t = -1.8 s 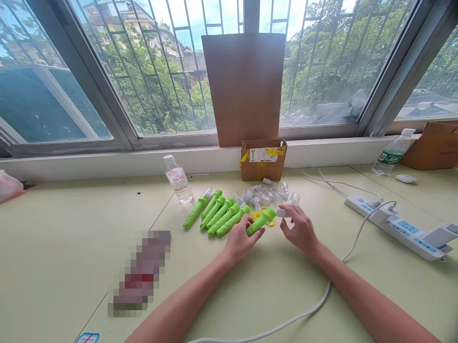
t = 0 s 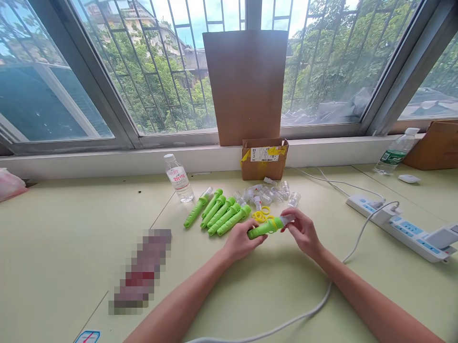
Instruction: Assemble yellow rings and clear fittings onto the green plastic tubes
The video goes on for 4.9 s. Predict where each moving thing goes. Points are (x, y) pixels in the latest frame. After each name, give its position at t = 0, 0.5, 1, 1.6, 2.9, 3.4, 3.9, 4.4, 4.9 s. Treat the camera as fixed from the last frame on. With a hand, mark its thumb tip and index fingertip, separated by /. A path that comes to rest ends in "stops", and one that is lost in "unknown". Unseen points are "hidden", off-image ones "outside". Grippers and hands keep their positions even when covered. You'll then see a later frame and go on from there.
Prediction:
small translucent white fitting: (288, 219) (284, 220) (282, 223) (276, 206) (278, 207) (283, 214) (280, 224) (277, 222) (281, 224)
clear plastic cap fitting: (294, 199) (294, 199) (294, 199) (297, 203) (300, 204) (299, 219) (282, 224) stops
right hand: (289, 225)/(282, 217) (284, 218)/(282, 218) (280, 220)/(279, 222) (293, 209)/(291, 199) (312, 201)/(308, 201) (312, 206)/(301, 211) (287, 213)/(283, 215) (283, 217)/(282, 220) (283, 216)/(280, 222)

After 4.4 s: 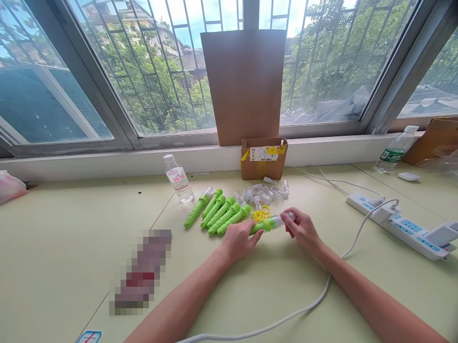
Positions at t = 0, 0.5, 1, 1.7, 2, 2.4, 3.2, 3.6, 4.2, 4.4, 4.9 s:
small translucent white fitting: (277, 221) (281, 223) (277, 223) (278, 224) (277, 228) (278, 230) (279, 232) hidden hidden hidden hidden
clear plastic cap fitting: (282, 219) (284, 222) (280, 222) (281, 224) (281, 229) (278, 232) (282, 232) (274, 232) (275, 226) stops
left hand: (261, 232)/(257, 228) (262, 233)/(256, 228) (263, 231)/(259, 228) (264, 232)/(255, 228) (257, 227)/(255, 225) (261, 237)/(251, 232) (263, 236)/(253, 234) (259, 233)/(251, 232) (262, 235)/(249, 242) (262, 234)/(252, 240) (261, 237)/(251, 245)
right hand: (282, 216)/(282, 219) (282, 215)/(280, 221) (283, 217)/(279, 218) (281, 216)/(278, 222) (273, 233)/(271, 227) (272, 234)/(266, 224) (273, 240)/(267, 228) (273, 231)/(264, 223) (278, 224)/(265, 220) (279, 225)/(265, 220) (278, 226)/(265, 224)

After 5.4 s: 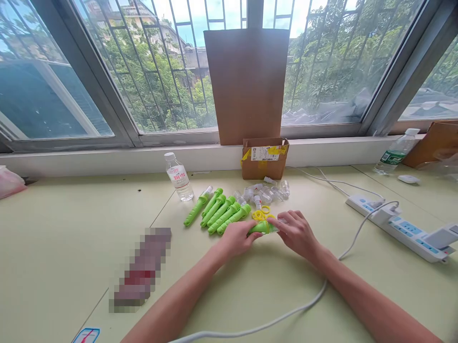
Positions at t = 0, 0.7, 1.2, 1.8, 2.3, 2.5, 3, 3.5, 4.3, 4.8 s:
green plastic tube: (259, 227) (261, 232) (262, 237) (263, 235) (265, 236) (264, 238) (266, 243) (263, 234) (262, 242) (265, 236)
left hand: (261, 234)/(256, 234) (259, 237)/(250, 237) (267, 243)/(257, 256) (268, 240)/(250, 248) (268, 243)/(255, 244) (270, 245)/(262, 253) (273, 239)/(263, 258) (264, 241)/(254, 240) (265, 261)/(268, 257) (249, 242)/(258, 232)
right hand: (281, 225)/(269, 221) (279, 233)/(271, 228) (279, 226)/(274, 228) (286, 231)/(277, 230) (289, 238)/(281, 236) (285, 229)/(279, 233) (281, 223)/(277, 227) (287, 232)/(280, 231) (276, 223)/(277, 228) (288, 234)/(279, 232)

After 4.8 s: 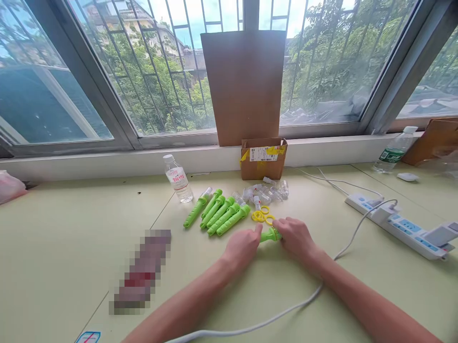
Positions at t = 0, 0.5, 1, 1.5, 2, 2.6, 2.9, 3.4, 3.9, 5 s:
green plastic tube: (265, 236) (261, 249) (262, 243) (263, 239) (261, 247) (263, 241) (264, 238) (265, 238) (266, 229) (206, 199)
left hand: (249, 242)/(257, 232) (272, 262)/(259, 262) (261, 259)/(258, 258) (255, 246)/(256, 246) (272, 263)/(268, 262) (262, 249)/(260, 249) (258, 246)/(258, 242) (251, 244)/(256, 241) (253, 232)/(257, 229) (206, 205)/(202, 204)
right hand: (287, 233)/(279, 232) (274, 224)/(273, 228) (274, 224)/(275, 230) (284, 233)/(276, 234) (275, 224)/(273, 228) (274, 222)/(278, 230) (276, 222)/(278, 229) (286, 234)/(277, 232) (283, 227)/(274, 224) (278, 223)/(273, 206)

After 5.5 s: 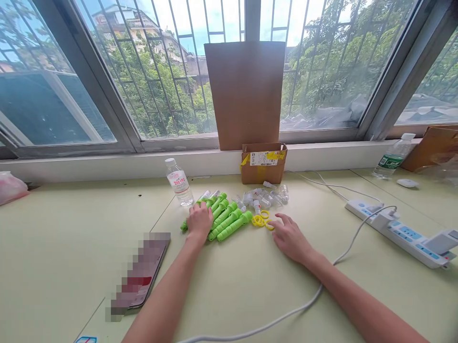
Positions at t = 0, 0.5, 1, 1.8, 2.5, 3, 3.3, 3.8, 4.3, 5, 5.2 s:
green plastic tube: (217, 203) (217, 203) (220, 204) (234, 204) (253, 217) (254, 219) (261, 225) stops
yellow plastic ring: (270, 226) (273, 229) (273, 229) (273, 227) (278, 215) (280, 223) stops
left hand: (209, 209)/(206, 208) (216, 209)/(212, 211) (220, 210)/(216, 210) (234, 210)/(229, 207) (250, 224)/(249, 216) (250, 225)/(251, 218) (252, 229)/(256, 223) stops
right hand: (278, 232)/(269, 225) (276, 231)/(275, 234) (276, 231)/(275, 234) (277, 229)/(272, 230) (282, 221)/(279, 218) (284, 222)/(278, 218) (279, 222)/(281, 218) (279, 222)/(279, 221) stops

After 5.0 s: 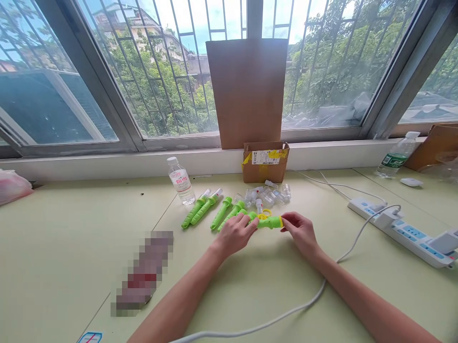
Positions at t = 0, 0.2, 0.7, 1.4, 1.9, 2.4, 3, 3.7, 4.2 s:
green plastic tube: (263, 223) (263, 224) (261, 221) (261, 222) (266, 234) stops
yellow plastic ring: (282, 222) (281, 223) (278, 219) (277, 219) (274, 227) stops
left hand: (254, 229)/(257, 222) (254, 229)/(258, 222) (254, 228)/(257, 220) (254, 230)/(257, 223) (259, 241)/(270, 223) (256, 243)/(273, 228) stops
right hand: (280, 219)/(280, 219) (280, 220)/(279, 220) (281, 219)/(276, 217) (281, 221)/(275, 216) (276, 229)/(270, 222) (275, 234)/(269, 225) (273, 235)/(268, 225) (275, 230)/(268, 224) (275, 230)/(268, 224)

